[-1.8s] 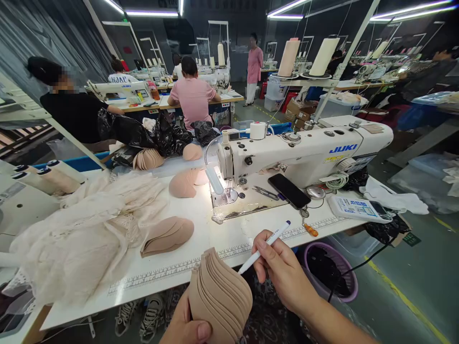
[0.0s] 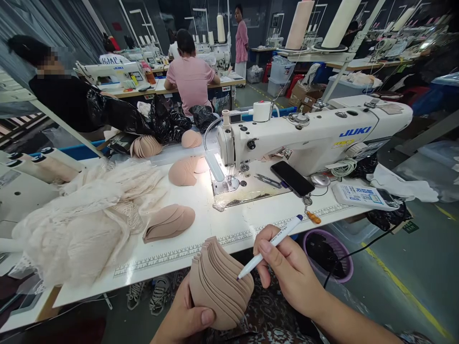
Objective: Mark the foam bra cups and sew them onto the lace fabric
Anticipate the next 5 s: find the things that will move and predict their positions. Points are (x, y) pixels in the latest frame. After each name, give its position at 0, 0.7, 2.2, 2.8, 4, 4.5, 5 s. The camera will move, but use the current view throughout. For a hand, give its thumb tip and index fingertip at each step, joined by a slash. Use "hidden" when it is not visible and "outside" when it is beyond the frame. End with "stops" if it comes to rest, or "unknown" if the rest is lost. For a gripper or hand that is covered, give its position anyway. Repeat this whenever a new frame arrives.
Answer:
white marking pen: (270, 247) (268, 251) (269, 260) (269, 262) hidden hidden (239, 225)
stack of beige foam bra cups: (220, 285) (221, 285) (224, 282) (225, 282) hidden (145, 181) (146, 179)
stack of beige foam bra cups: (170, 222) (170, 222) (170, 222) (170, 222) (170, 222) (170, 222) (191, 234)
left hand: (212, 309)/(215, 250) (215, 307)/(219, 250) (222, 305)/(230, 259) (223, 301)/(234, 259) unknown
right hand: (260, 238)/(257, 257) (260, 241)/(257, 262) (253, 260)/(252, 279) (257, 260)/(253, 279) unknown

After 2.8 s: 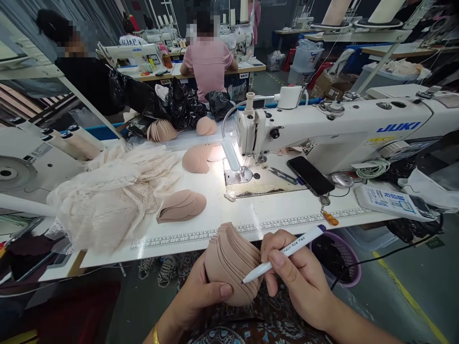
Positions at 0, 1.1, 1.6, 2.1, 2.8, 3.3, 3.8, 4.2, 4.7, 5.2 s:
white marking pen: (283, 254) hidden hidden (250, 215) hidden hidden (259, 244) (261, 230) (260, 234) (276, 256)
stack of beige foam bra cups: (232, 267) hidden (158, 164) stops
stack of beige foam bra cups: (182, 205) (182, 205) (182, 205) (201, 218) hidden hidden (242, 287) (242, 292) (243, 283) (239, 292)

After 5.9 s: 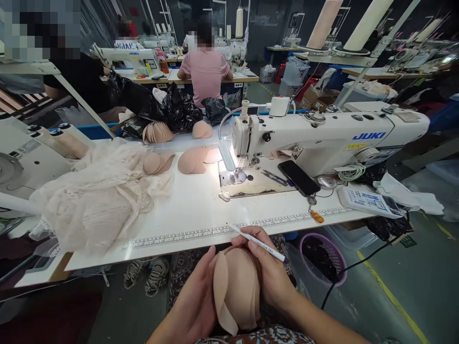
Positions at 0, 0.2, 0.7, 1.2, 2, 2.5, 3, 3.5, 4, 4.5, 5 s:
white marking pen: (257, 242) (260, 245) (256, 253) (261, 242) (261, 242) (267, 245) (287, 239) (284, 238) (283, 241) (278, 245) (276, 248)
stack of beige foam bra cups: (236, 289) (234, 288) (237, 289) (240, 288) (240, 285) (239, 272) (226, 272) stops
left hand: (219, 246)/(239, 243) (218, 262)/(231, 246) (218, 248)/(236, 241) (223, 258)/(237, 243) (219, 256)/(231, 245) (215, 250)/(231, 232) (203, 257)/(213, 230) (200, 257)/(213, 232) (205, 255)/(218, 231) (207, 259)/(218, 232) (209, 260)/(219, 232)
right hand: (250, 241)/(245, 234) (252, 241)/(248, 235) (240, 253)/(238, 242) (249, 239)/(247, 233) (254, 237)/(249, 233) (253, 252)/(252, 227) (275, 231)/(271, 241) (276, 229)/(273, 246) (273, 234)/(269, 247) (268, 239)/(264, 253) (265, 241)/(260, 254)

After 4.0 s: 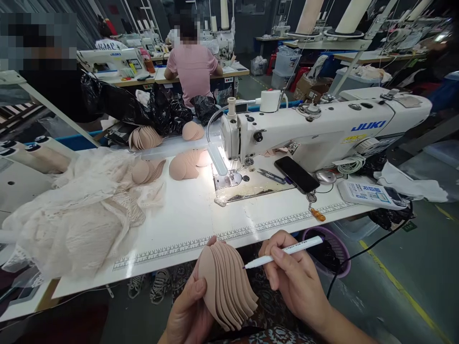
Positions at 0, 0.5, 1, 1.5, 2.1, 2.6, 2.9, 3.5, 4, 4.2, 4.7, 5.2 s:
white marking pen: (283, 252) (278, 257) (275, 261) (275, 263) (271, 272) (278, 272) (274, 277) (261, 268) (261, 267) (261, 266) (277, 227) (275, 233)
stack of beige foam bra cups: (227, 285) (227, 285) (227, 287) (227, 289) (228, 290) (229, 290) (229, 290) (219, 276) (217, 254) (222, 255) (218, 270) (221, 271)
left hand: (201, 273)/(215, 241) (203, 277)/(215, 242) (205, 279)/(216, 243) (204, 281)/(213, 246) (208, 282)/(216, 246) (210, 283)/(217, 246) (211, 282)/(219, 245) (223, 296)/(204, 230) (194, 260)/(216, 238) (202, 253)/(211, 231) (199, 280)/(207, 242) (204, 279)/(212, 242)
right hand: (272, 245)/(268, 260) (267, 252)/(264, 267) (264, 255)/(259, 270) (264, 257)/(258, 272) (259, 269)/(252, 281) (263, 270)/(257, 282) (259, 274)/(252, 286) (239, 274)/(235, 249) unknown

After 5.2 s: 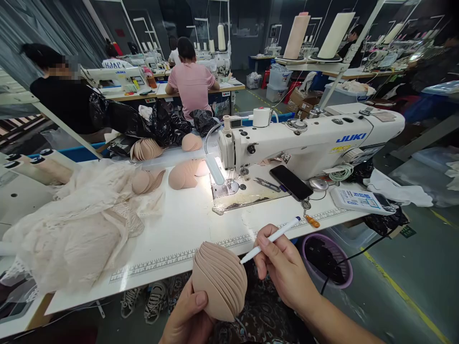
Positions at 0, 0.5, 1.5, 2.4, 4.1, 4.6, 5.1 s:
white marking pen: (270, 240) (267, 247) (261, 257) (252, 262) hidden hidden hidden
stack of beige foam bra cups: (219, 280) (220, 281) (218, 280) (217, 279) (205, 141) stops
bunch of pinkish foam bra cups: (182, 177) (182, 177) (182, 177) (182, 177) hidden (186, 175) (185, 186)
left hand: (203, 288)/(211, 251) (205, 290)/(212, 251) (207, 289)/(216, 249) (208, 287)/(216, 249) (211, 130)/(207, 127) (197, 175)/(197, 165) (191, 194)/(194, 179)
right hand: (262, 234)/(260, 249) (261, 240)/(258, 256) (255, 251)/(253, 266) (249, 259)/(246, 275) unknown

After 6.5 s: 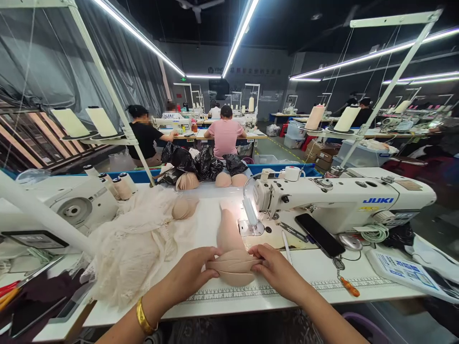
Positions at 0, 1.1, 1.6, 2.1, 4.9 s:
white marking pen: (287, 248) (287, 248) (287, 248) (287, 248) (292, 319)
bunch of pinkish foam bra cups: (234, 267) (195, 253) (202, 259) (210, 265) (195, 258)
bunch of pinkish foam bra cups: (229, 232) (230, 236) (225, 252) (248, 263) outside
left hand: (216, 272)/(221, 261) (219, 241)/(231, 217) (209, 254)/(217, 247) (195, 265)/(198, 259) (252, 323)/(263, 309)
right hand: (257, 266)/(248, 259) (240, 256)/(237, 228) (244, 255)/(235, 232) (267, 266)/(257, 253) (288, 301)/(267, 301)

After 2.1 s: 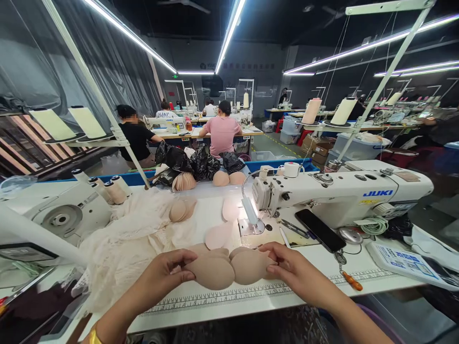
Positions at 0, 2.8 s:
white marking pen: (285, 239) (305, 329)
bunch of pinkish foam bra cups: (211, 269) (195, 262)
bunch of pinkish foam bra cups: (250, 265) outside
left hand: (196, 270)/(198, 263) (257, 327)/(268, 311)
right hand: (270, 266)/(258, 253) (294, 304)/(271, 304)

